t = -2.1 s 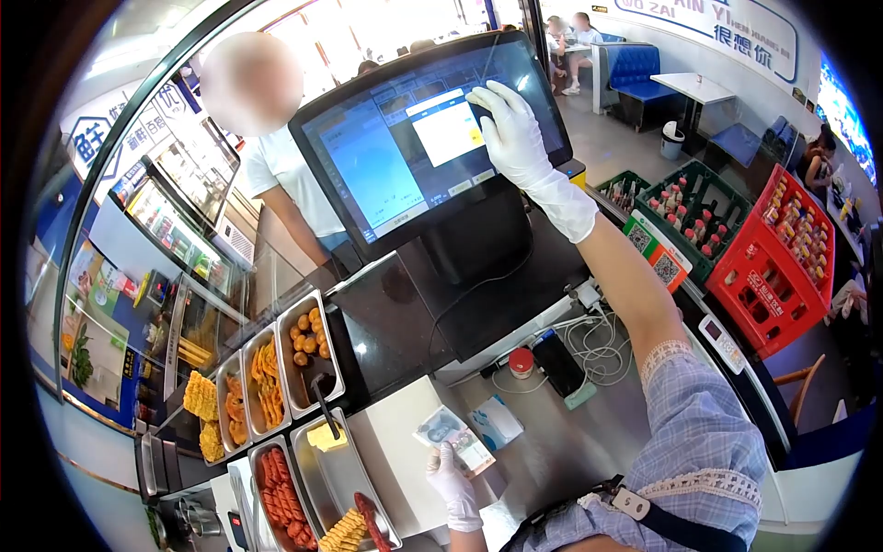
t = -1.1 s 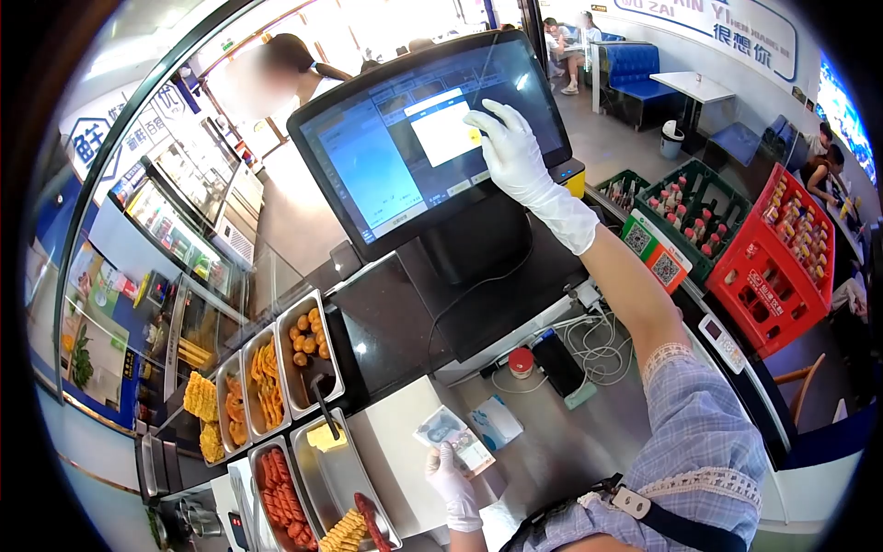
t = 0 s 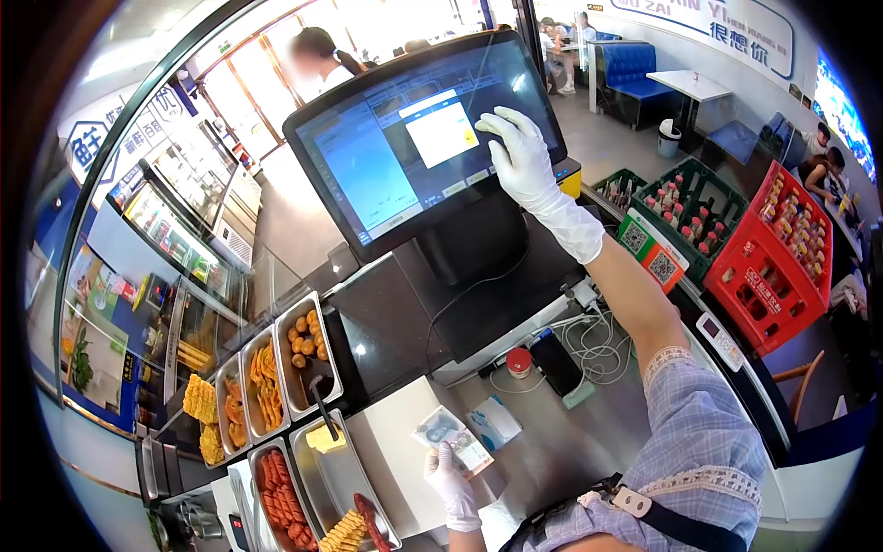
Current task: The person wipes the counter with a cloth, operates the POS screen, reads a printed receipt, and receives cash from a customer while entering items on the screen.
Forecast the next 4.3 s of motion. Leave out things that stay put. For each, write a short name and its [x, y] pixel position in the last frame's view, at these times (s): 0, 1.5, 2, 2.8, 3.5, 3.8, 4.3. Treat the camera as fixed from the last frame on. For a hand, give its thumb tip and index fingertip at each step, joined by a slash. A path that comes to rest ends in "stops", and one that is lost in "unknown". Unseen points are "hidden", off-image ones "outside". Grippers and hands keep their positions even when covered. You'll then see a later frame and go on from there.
right hand: [497, 139]/[486, 117] [469, 147]/[459, 123] [479, 116]/[471, 92] [471, 103]/[463, 81] [456, 128]/[442, 107] [457, 131]/[443, 108] [450, 132]/[435, 110]

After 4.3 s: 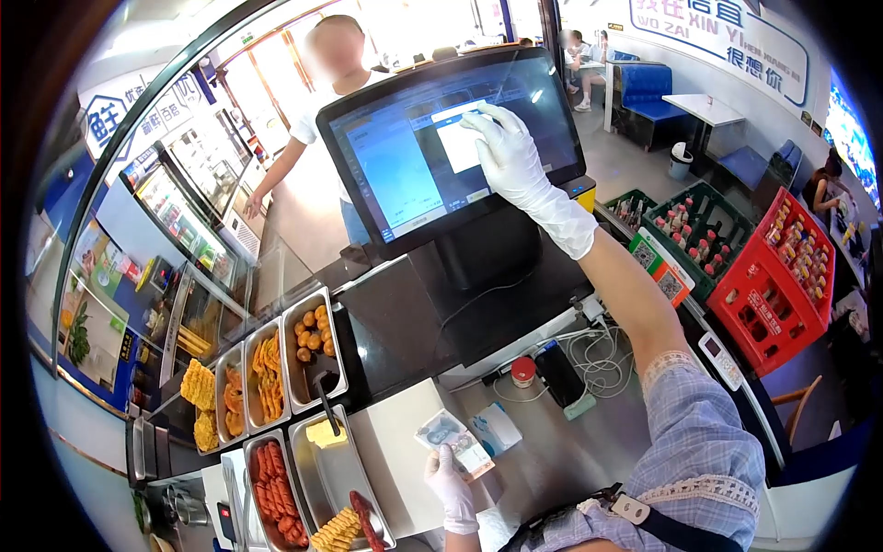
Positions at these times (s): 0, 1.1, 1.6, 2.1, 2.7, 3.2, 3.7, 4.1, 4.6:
right hand: [480, 140]/[469, 117] [503, 128]/[496, 107] [523, 147]/[515, 125] [534, 164]/[534, 132] [519, 150]/[509, 122] [513, 150]/[506, 123] [519, 154]/[512, 126] [516, 177]/[506, 153] [495, 187]/[483, 162]

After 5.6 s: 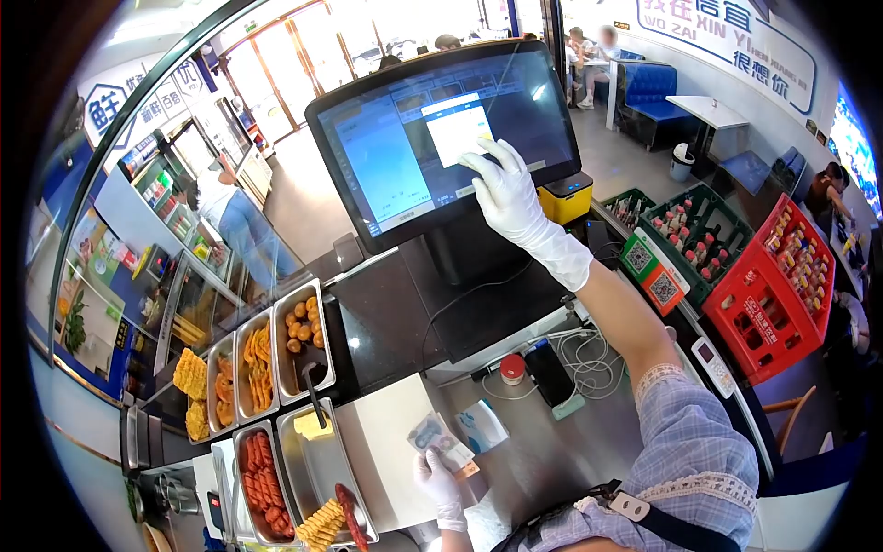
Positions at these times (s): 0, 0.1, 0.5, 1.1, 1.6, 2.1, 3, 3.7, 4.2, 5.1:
right hand: [479, 181]/[468, 155] [478, 182]/[465, 157] [495, 164]/[486, 138] [488, 163]/[479, 138] [485, 114]/[480, 89] [490, 109]/[486, 83] [520, 154]/[515, 128] [501, 168]/[494, 136] [515, 181]/[509, 150] [501, 145]/[492, 118]

